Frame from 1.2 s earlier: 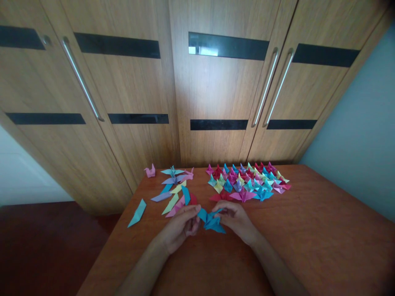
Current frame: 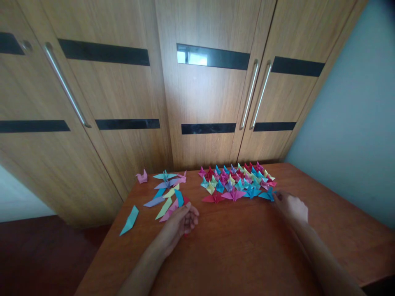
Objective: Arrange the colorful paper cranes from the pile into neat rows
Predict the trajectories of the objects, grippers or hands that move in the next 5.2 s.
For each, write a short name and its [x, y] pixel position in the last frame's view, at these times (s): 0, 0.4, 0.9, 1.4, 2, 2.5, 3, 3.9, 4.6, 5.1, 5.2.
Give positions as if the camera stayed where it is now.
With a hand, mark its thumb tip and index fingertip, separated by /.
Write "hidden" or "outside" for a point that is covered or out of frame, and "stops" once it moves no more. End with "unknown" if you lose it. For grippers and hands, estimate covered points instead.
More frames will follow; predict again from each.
flat mint folded paper: [130, 220] [130, 220] [130, 220] [130, 220] [130, 220] [133, 218] [155, 219] stops
lavender paper crane: [165, 184] [165, 184] [165, 184] [165, 184] [165, 184] [165, 184] [165, 184] [166, 183] [211, 207] [207, 219] [207, 221]
left hand: [191, 204]/[197, 216] [191, 204]/[197, 215] [192, 205]/[197, 215] [192, 204]/[197, 215] [164, 194]/[164, 198] [136, 213]/[133, 213] [160, 202]/[161, 199] [160, 182]/[156, 187] [209, 220]/[210, 211] [204, 222]/[204, 224] [205, 224]/[205, 227]
right hand: [273, 195]/[277, 200] [273, 196]/[276, 201] [272, 194]/[275, 199] [271, 193]/[274, 196] [233, 197]/[231, 200] [212, 212]/[213, 219] [211, 214]/[213, 220] [211, 214]/[213, 221] [213, 209]/[212, 214] [209, 219]/[208, 225] [210, 221]/[209, 226]

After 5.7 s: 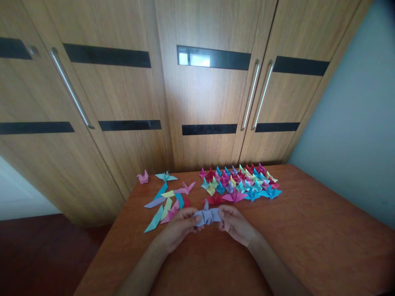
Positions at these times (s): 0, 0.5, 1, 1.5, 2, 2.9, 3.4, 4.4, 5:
lavender paper crane: [207, 216] [207, 211] [205, 208] [208, 210] [253, 192] [267, 201] stops
left hand: [201, 218]/[202, 220] [200, 215]/[199, 218] [202, 210]/[201, 218] [206, 214]/[206, 222] [200, 207]/[206, 220] [204, 212]/[207, 220] [204, 213]/[207, 220] [199, 210]/[201, 215] [180, 193]/[182, 191]
right hand: [220, 213]/[218, 216] [224, 203]/[225, 210] [214, 215]/[214, 216] [216, 214]/[213, 216] [258, 199]/[258, 201] [272, 206]/[273, 206] [273, 206]/[274, 206] [204, 217]/[205, 224] [202, 211]/[204, 221]

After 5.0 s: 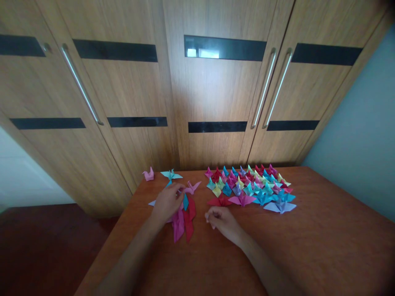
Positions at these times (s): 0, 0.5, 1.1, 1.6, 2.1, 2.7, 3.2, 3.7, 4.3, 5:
pink paper crane: [191, 189] [191, 188] [205, 200] [211, 208] [205, 214] [204, 219] [208, 220] [209, 215] [203, 204] [218, 207]
left hand: [184, 192]/[187, 191] [183, 189]/[184, 191] [199, 214]/[204, 210] [205, 220]/[202, 225] [200, 211]/[199, 212] [206, 220]/[206, 226] [201, 222]/[202, 226] [193, 217]/[194, 223] [194, 208]/[192, 217] [200, 211]/[200, 222]
right hand: [207, 213]/[209, 224] [206, 214]/[208, 224] [209, 211]/[203, 215] [210, 209]/[209, 216] [207, 213]/[206, 222] [208, 217]/[208, 223] [221, 212]/[221, 219] [226, 206]/[229, 218] [220, 205]/[220, 213] [223, 210]/[225, 217]

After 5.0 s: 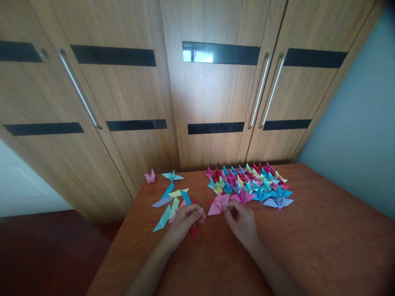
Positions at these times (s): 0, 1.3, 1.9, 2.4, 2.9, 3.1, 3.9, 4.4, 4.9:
pink paper crane: [220, 205] [256, 205] stops
mint paper crane: [173, 176] [173, 176] [173, 176] [173, 176] [173, 176] [173, 176] [209, 201] [209, 209] [210, 216]
left hand: [203, 209]/[204, 220] [209, 218]/[209, 224] [210, 219]/[210, 225] [187, 199]/[188, 204] [172, 180]/[170, 176] [172, 177]/[169, 174] [206, 205]/[206, 206] [199, 204]/[199, 198] [207, 218]/[208, 222]
right hand: [225, 208]/[227, 214] [261, 211]/[262, 212] [244, 212]/[243, 211] [210, 217]/[210, 223] [211, 216]/[212, 222] [211, 216]/[212, 222] [218, 206]/[213, 207] [215, 210]/[213, 215] [215, 214]/[213, 219]

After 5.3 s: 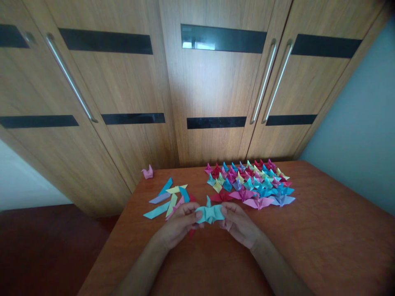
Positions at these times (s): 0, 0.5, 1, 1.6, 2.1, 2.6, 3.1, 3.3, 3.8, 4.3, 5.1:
mint paper crane: [210, 214] [211, 208] [208, 200] [210, 199] [210, 202] [233, 213] [245, 208] [245, 208] [245, 207] [248, 206] [242, 205]
left hand: [203, 216]/[203, 216] [198, 209]/[197, 212] [193, 198]/[192, 203] [197, 202]/[199, 197] [204, 205]/[206, 203] [228, 218]/[231, 217] [240, 209]/[241, 211] [239, 209]/[240, 210] [239, 206]/[239, 209] [242, 203]/[242, 207] [230, 218]/[233, 208]
right hand: [222, 210]/[220, 215] [227, 203]/[228, 212] [228, 199]/[227, 207] [226, 197]/[223, 199] [225, 199]/[221, 202] [254, 227]/[252, 234] [256, 229]/[253, 236] [257, 230]/[253, 236] [257, 230]/[253, 237] [256, 230]/[253, 238] [254, 224]/[251, 230]

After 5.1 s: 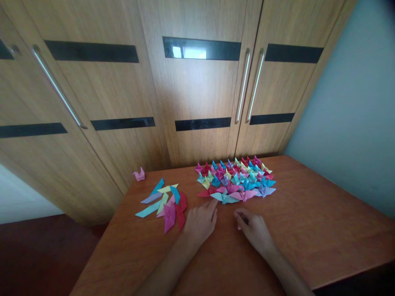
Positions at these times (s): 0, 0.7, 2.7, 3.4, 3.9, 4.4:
pink paper crane: [139, 175] [139, 175] hidden [202, 218] stops
right hand: [237, 214]/[235, 220] [226, 197]/[230, 199] [194, 214]/[195, 222] [209, 210]/[209, 213] [205, 216]/[206, 215] [210, 213]/[209, 220]

